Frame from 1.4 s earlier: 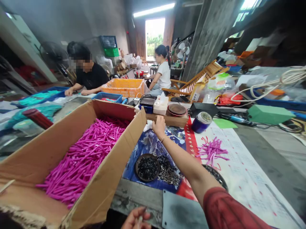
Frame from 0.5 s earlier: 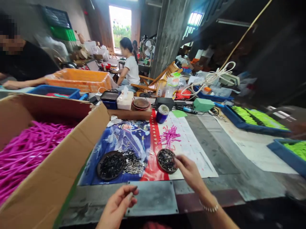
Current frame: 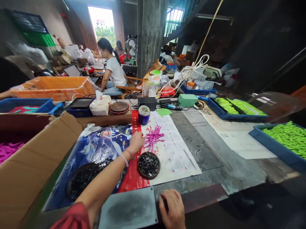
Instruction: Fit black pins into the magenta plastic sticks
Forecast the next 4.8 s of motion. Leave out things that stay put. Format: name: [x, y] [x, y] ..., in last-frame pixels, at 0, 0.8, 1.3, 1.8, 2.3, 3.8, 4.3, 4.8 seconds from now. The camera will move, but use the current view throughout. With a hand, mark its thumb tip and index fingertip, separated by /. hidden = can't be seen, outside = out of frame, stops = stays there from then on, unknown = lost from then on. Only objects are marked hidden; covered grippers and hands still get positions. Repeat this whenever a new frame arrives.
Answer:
magenta plastic stick: hidden [140, 172] outside outside outside hidden hidden hidden
left hand: [145, 137]/[144, 136] [135, 178]/[135, 182] outside outside outside outside unknown
right hand: [162, 196]/[159, 196] [164, 191]/[162, 188] [131, 227]/outside [129, 175]/[128, 178] [126, 171]/[126, 172] outside outside outside

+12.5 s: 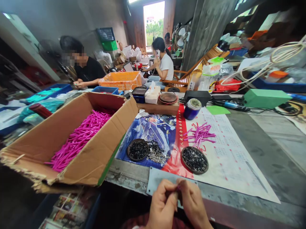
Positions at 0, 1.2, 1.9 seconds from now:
left hand: [176, 190]/[179, 194] [152, 179]/[156, 181] [159, 178]/[163, 182]
right hand: [185, 180]/[182, 199] [211, 192]/[209, 190] [207, 189]/[206, 191]

